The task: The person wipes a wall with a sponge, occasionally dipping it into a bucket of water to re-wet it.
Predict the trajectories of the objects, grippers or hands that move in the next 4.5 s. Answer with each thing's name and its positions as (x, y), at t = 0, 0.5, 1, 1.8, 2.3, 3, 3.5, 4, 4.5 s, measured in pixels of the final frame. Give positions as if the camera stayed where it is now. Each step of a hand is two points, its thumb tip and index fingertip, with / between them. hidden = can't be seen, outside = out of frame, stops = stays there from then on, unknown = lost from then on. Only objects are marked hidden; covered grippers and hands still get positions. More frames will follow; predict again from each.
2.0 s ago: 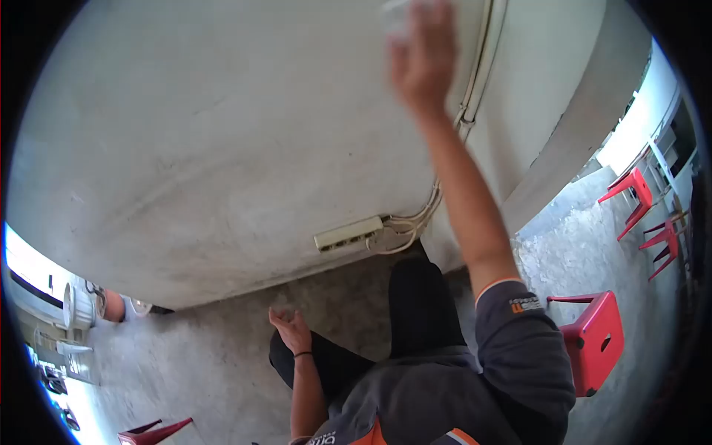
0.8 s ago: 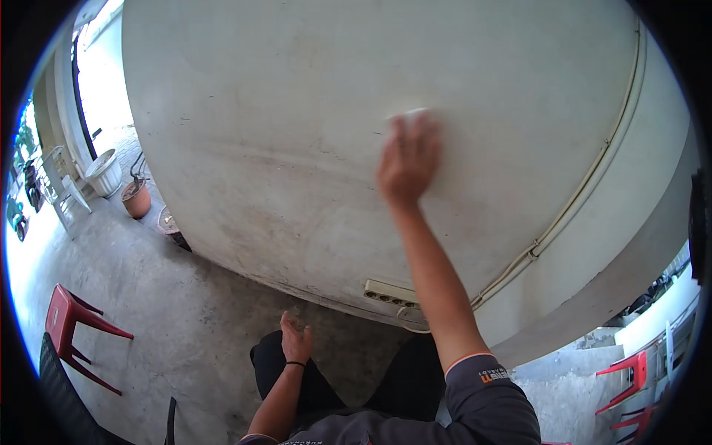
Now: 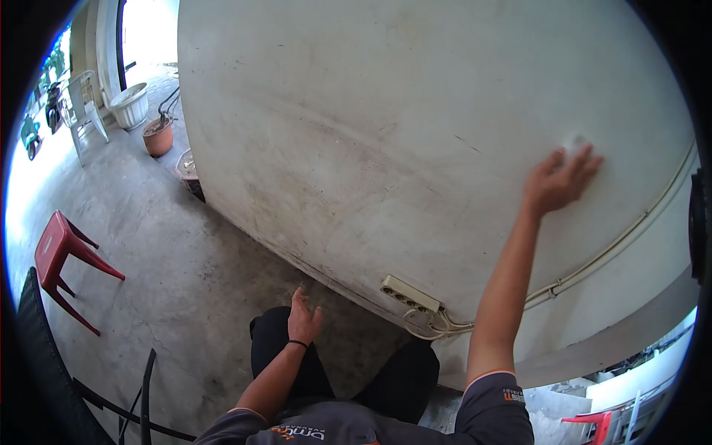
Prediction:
white rectangular sponge: (574, 149) (386, 121) (355, 166) (510, 112) (375, 193) (388, 204) (514, 223) (495, 218) (416, 195)
left hand: (319, 309)/(299, 289) (330, 313)/(310, 293) (331, 310)/(311, 290) (338, 311)/(319, 291) (341, 311)/(322, 293) (344, 315)/(325, 295) (336, 317)/(319, 297) stops
right hand: (561, 146)/(589, 142) (394, 146)/(381, 122) (369, 186)/(349, 170) (499, 123)/(510, 100) (390, 212)/(372, 195) (398, 225)/(387, 207) (495, 222)/(524, 225) (471, 226)/(493, 219) (402, 211)/(408, 195)

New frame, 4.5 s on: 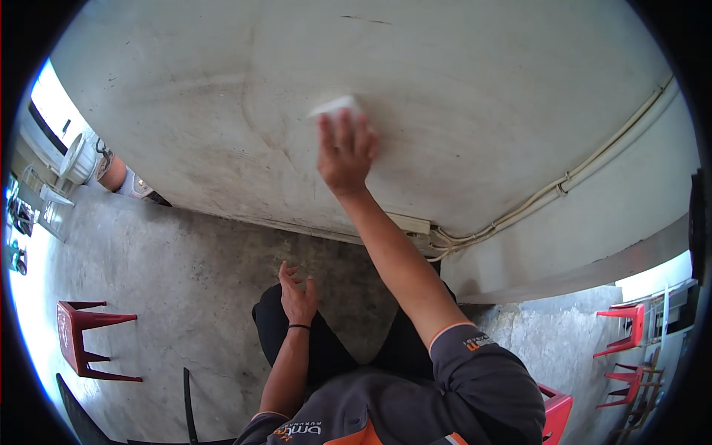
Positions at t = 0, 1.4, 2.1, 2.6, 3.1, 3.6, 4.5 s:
white rectangular sponge: (336, 111) (352, 173) hidden (222, 104) hidden hidden (163, 100)
left hand: (310, 280)/(286, 263) (303, 285)/(280, 267) (299, 291)/(272, 274) (296, 352)/(263, 349) (344, 424)/(322, 428) (341, 440)/(323, 443) (334, 441)/(319, 443)
right hand: (326, 138)/(323, 116) (357, 193)/(353, 177) unknown

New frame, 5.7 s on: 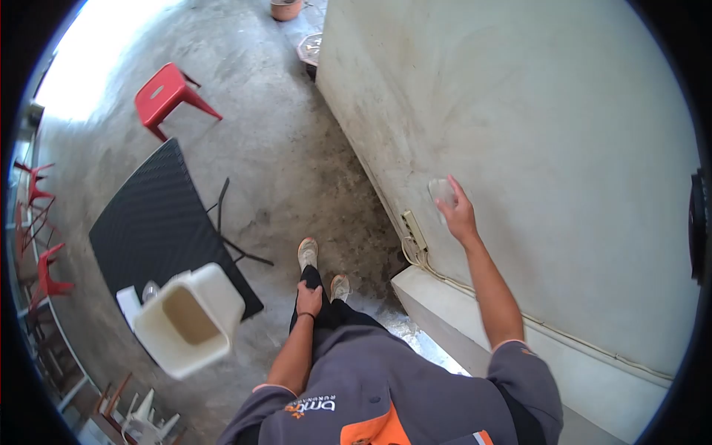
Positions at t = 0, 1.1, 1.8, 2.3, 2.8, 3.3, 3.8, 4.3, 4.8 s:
white rectangular sponge: (442, 196) (169, 348) (186, 306) (174, 331) (186, 328) (191, 317) (195, 312) (195, 306) (172, 334)
left hand: (319, 289)/(304, 281) (206, 382)/(192, 372) (157, 350)/(140, 344) (158, 353)/(142, 341) stops
right hand: (443, 199)/(445, 180) (148, 338)/(166, 344) (196, 315)/(179, 310) (161, 324)/(166, 319) (177, 323)/(185, 325) (201, 322)/(180, 312) (191, 315)/(192, 291) (194, 313)/(192, 288) (156, 320)/(167, 330)

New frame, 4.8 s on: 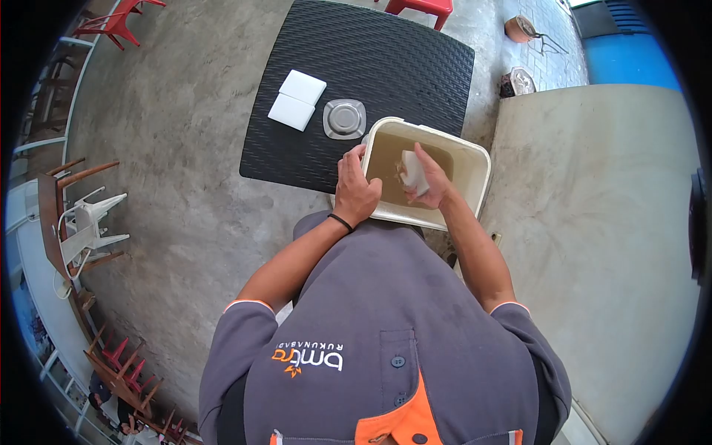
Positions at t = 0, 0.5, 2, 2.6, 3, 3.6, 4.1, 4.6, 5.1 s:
white rectangular sponge: (414, 172) (404, 175) (629, 376) hidden hidden hidden (628, 194) (674, 245) (607, 200)
left hand: (371, 178)/(365, 147) (375, 178)/(367, 149) (541, 217)/(538, 163) (592, 240)/(595, 213) (607, 195)/(604, 168) (590, 196)/(596, 172) (543, 214)/(545, 189) (532, 196)/(531, 171) (516, 206)/(517, 183)
right hand: (416, 147)/(398, 163) (401, 163)/(393, 163) (629, 377)/(630, 384) unknown

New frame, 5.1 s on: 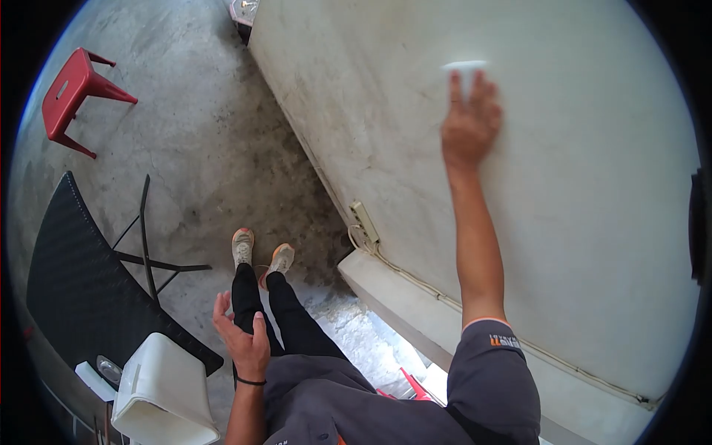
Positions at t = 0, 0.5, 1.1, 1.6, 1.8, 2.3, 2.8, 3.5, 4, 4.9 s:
white rectangular sponge: (465, 76) (514, 98) (440, 112) (356, 231) (335, 349) outside (169, 441) (155, 397) outside (639, 249)
left hand: (255, 319)/(220, 295) (245, 325)/(207, 303) (258, 319)/(224, 296) (251, 361)/(205, 347) (263, 425)/(220, 429) outside outside (146, 438)/(122, 431) outside/(111, 442) (207, 421)/(158, 421)
right hand: (464, 104)/(457, 75) (496, 130)/(508, 103) (440, 137)/(436, 113) (383, 228)/(349, 212) (370, 343)/(308, 332) outside (158, 391)/(144, 385) (149, 400)/(152, 389) outside (627, 236)/(647, 242)

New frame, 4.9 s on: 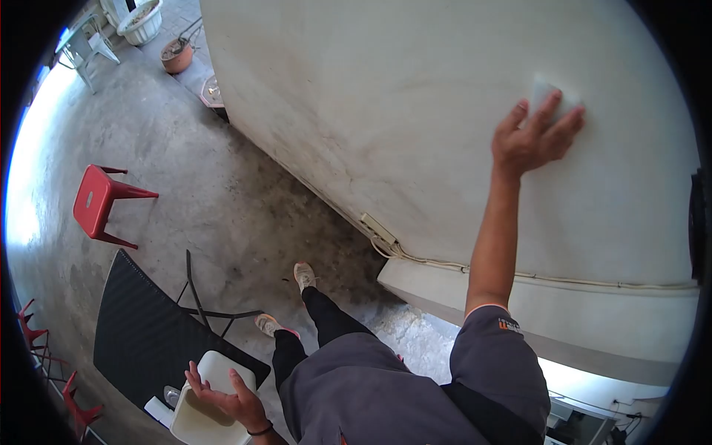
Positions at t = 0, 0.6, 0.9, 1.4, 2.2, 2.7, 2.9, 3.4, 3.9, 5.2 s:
white rectangular sponge: (552, 102) (340, 120) (406, 116) (574, 176) (419, 122) (345, 180) (263, 249) (212, 412) (211, 373) (210, 388)
left hand: (226, 375)/(188, 371) (233, 366)/(197, 360) (214, 383)/(177, 378) (226, 355)/(192, 342) (246, 331)/(213, 317) (232, 392)/(190, 392) (206, 438)/(175, 443) (191, 439)/(178, 436) outside/(180, 439) outside/(185, 441)
right hand: (526, 101)/(556, 90) (348, 138)/(338, 125) (402, 134)/(401, 113) (556, 170)/(586, 172) (412, 132)/(411, 116) (341, 191)/(334, 180) (269, 261)/(267, 234) (223, 417)/(202, 410) (215, 381)/(211, 372) (216, 395)/(209, 387)

